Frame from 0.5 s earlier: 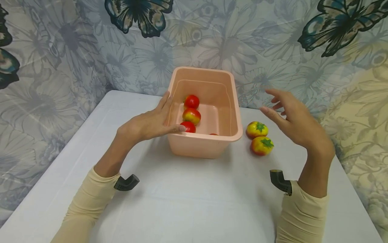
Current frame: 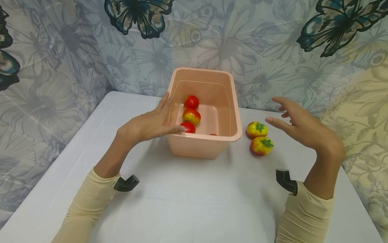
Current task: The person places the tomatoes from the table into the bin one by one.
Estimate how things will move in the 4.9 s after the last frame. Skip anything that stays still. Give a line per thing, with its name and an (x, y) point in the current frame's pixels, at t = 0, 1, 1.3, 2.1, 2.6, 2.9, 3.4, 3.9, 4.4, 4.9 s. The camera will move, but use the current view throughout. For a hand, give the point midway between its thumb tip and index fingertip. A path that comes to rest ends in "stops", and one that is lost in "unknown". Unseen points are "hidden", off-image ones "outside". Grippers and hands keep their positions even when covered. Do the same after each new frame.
yellow-red tomato with green stem: (262, 146) (263, 148) (271, 149) (283, 137) (285, 123) (292, 110) (292, 103) (286, 96) (258, 97) (225, 112)
right hand: (275, 109) (276, 149) (279, 150) (283, 137) (288, 120) (292, 107) (292, 101) (287, 93) (267, 91) (236, 100)

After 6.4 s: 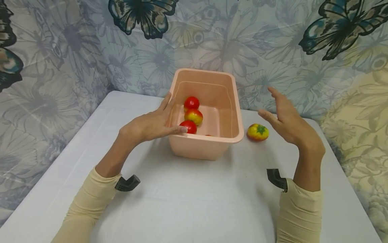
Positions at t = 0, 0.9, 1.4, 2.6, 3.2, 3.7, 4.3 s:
yellow-red tomato with green stem: (258, 133) (258, 133) (258, 133) (259, 131) (271, 112) (274, 102) (248, 100)
right hand: (269, 97) (273, 110) (268, 121) (265, 133) (277, 112) (278, 98) (262, 93)

